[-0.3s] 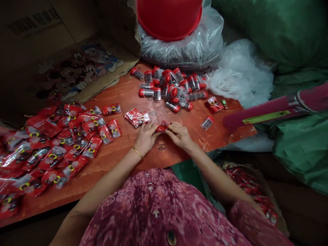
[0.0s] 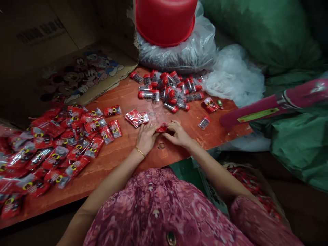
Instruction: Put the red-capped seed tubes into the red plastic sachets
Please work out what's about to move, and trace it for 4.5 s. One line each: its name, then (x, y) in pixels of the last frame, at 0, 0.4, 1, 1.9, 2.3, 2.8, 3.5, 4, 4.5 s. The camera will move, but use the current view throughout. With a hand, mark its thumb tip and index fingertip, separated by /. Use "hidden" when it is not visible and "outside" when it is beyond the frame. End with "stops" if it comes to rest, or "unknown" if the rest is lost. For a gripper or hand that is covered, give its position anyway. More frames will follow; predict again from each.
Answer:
red-capped seed tube: (164, 128) (163, 124) (153, 130) (162, 131) (162, 130) (163, 125) (165, 122) (162, 126) (171, 133)
red plastic sachet: (160, 129) (160, 124) (136, 113) (159, 140) (161, 139) (151, 140) (148, 139) (144, 131) (147, 129)
left hand: (157, 132)/(160, 126) (158, 130)/(158, 122) (128, 105)/(134, 112) (160, 137)/(161, 136) (160, 135)/(160, 138) (151, 133)/(150, 139) (148, 131)/(148, 137) (144, 125)/(143, 130) (145, 124)/(144, 130)
right hand: (161, 133)/(160, 131) (157, 133)/(158, 131) (152, 135)/(153, 136) (158, 132)/(156, 131) (158, 131)/(157, 130) (162, 132)/(161, 125) (154, 138)/(149, 139) (167, 127)/(160, 121) (167, 137)/(171, 126)

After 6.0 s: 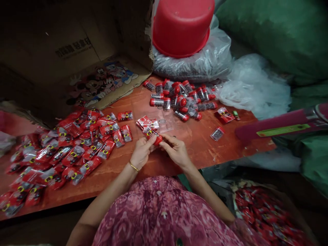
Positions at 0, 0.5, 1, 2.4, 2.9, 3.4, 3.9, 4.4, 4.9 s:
red-capped seed tube: (156, 139) (145, 138) (99, 134) hidden hidden hidden hidden hidden hidden
red plastic sachet: (151, 135) (143, 135) (100, 131) hidden hidden hidden hidden hidden hidden
red plastic sachet: hidden hidden (149, 125) (154, 124) (154, 123) (151, 128) (154, 133) (157, 136) (156, 126)
red-capped seed tube: hidden hidden hidden hidden (180, 103) (172, 132) (175, 132) (170, 145) (166, 138)
left hand: (159, 135)/(159, 138) (150, 138)/(149, 140) (106, 134)/(94, 134) (158, 125)/(158, 125) (154, 120)/(152, 123) (153, 124)/(152, 128) (154, 128)/(154, 131) (157, 132)/(158, 132) (162, 132)/(160, 130)
right hand: (160, 142)/(157, 135) (152, 144)/(148, 139) (153, 135)/(151, 131) (161, 124)/(158, 131) (179, 101)/(184, 100) (170, 137)/(172, 125) (176, 136)/(172, 134) (173, 144)/(168, 145) (169, 138)/(166, 139)

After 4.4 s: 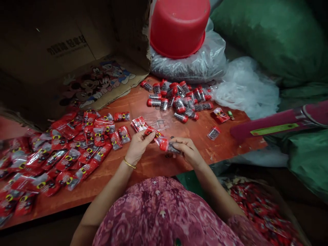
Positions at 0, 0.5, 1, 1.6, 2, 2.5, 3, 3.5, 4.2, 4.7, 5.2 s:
red plastic sachet: (156, 137) (154, 127) (150, 125) (147, 126) (146, 127) (145, 127) (145, 127) (146, 130) hidden hidden hidden
red-capped seed tube: (170, 146) (166, 139) (161, 138) (158, 136) (154, 138) (153, 137) (152, 134) (155, 137) hidden hidden hidden
red-capped seed tube: (180, 117) (180, 117) (180, 117) (180, 117) (180, 117) (180, 117) (180, 117) (180, 117) (180, 117) (173, 122) (170, 130)
left hand: (157, 133)/(157, 133) (162, 133)/(159, 131) (157, 127)/(155, 130) (155, 131)/(156, 133) (157, 132)/(159, 134) (153, 133)/(156, 140) (153, 130)/(154, 133) (154, 134)/(156, 138) (89, 130)/(86, 143) (129, 123)/(127, 119) (142, 124)/(142, 123)
right hand: (172, 145)/(167, 147) (168, 139)/(165, 140) (163, 140)/(161, 137) (162, 136)/(158, 135) (158, 137)/(154, 137) (156, 136)/(155, 136) (154, 134)/(153, 135) (152, 142)/(154, 140) (157, 134)/(158, 135) (172, 124)/(175, 120) (167, 132)/(169, 127)

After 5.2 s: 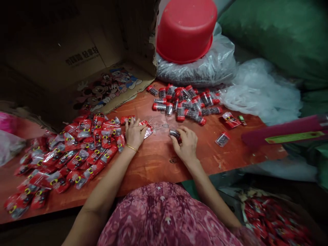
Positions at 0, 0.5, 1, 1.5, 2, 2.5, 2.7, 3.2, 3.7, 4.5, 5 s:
red-capped seed tube: (175, 134) (178, 134) (177, 132) (176, 139) (178, 152) (170, 153) (169, 151) (164, 147) (159, 143) hidden hidden
red plastic sachet: (146, 128) (156, 133) (155, 136) (156, 138) (157, 140) (159, 144) (159, 138) (156, 136) (152, 135) hidden hidden
red-capped seed tube: (180, 113) (180, 113) (180, 113) (180, 113) (180, 113) (180, 113) (180, 113) (180, 113) (180, 113) (177, 120) (178, 133)
left hand: (147, 127)/(148, 126) (157, 134)/(156, 136) (155, 132)/(152, 134) (154, 135)/(152, 136) (156, 136)/(155, 138) (158, 139)/(159, 139) (164, 144)/(161, 140) (165, 143)/(163, 141) (159, 139)/(159, 142) (132, 119)/(129, 116) (147, 127)/(148, 128)
right hand: (171, 136)/(174, 131) (163, 131)/(160, 138) (173, 134)/(172, 128) (173, 144)/(180, 133) (184, 148)/(176, 147) (174, 149)/(168, 152) (174, 147)/(166, 148) (167, 143)/(165, 144) (160, 145)/(163, 140) (175, 123)/(176, 117) (172, 137)/(173, 132)

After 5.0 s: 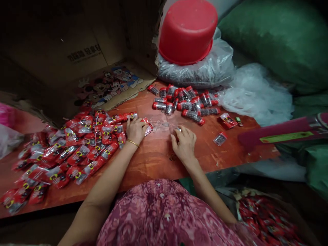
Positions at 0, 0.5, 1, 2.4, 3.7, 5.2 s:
red-capped seed tube: (178, 131) (182, 133) (182, 133) (174, 152) (163, 141) hidden
red plastic sachet: (146, 126) (154, 124) (154, 130) (158, 138) (153, 131) (126, 111)
left hand: (147, 125)/(148, 127) (155, 128)/(153, 123) (158, 132)/(155, 134) (160, 134)/(159, 139) (162, 136)/(161, 138) (147, 126)/(146, 122)
right hand: (173, 135)/(173, 130) (160, 128)/(156, 132) (163, 134)/(158, 137) (171, 158)/(171, 146) (165, 145)/(162, 145) (176, 131)/(175, 124)

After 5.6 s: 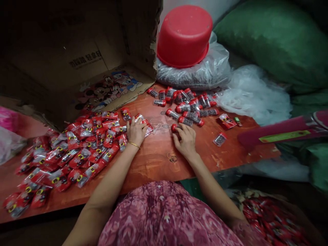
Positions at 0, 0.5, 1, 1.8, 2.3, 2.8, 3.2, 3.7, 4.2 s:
red-capped seed tube: (177, 128) (180, 128) (180, 128) (179, 130) (176, 145) (175, 142) (171, 149) (170, 145) (168, 141)
red plastic sachet: (143, 124) (151, 126) (152, 132) (154, 133) (158, 134) (158, 136) (159, 139) (159, 133) (155, 131)
left hand: (150, 127)/(150, 127) (154, 129)/(152, 125) (158, 133)/(154, 137) (153, 130)/(152, 134) (155, 132)/(153, 137) (155, 133)/(154, 137) (156, 135)/(155, 138) (164, 139)/(160, 137) (158, 134)/(160, 136)
right hand: (174, 134)/(174, 129) (157, 129)/(153, 133) (158, 135)/(154, 139) (179, 133)/(184, 130) (177, 148)/(175, 143) (179, 143)/(176, 142) (172, 148)/(171, 148) (170, 146)/(168, 145) (168, 145)/(167, 141)

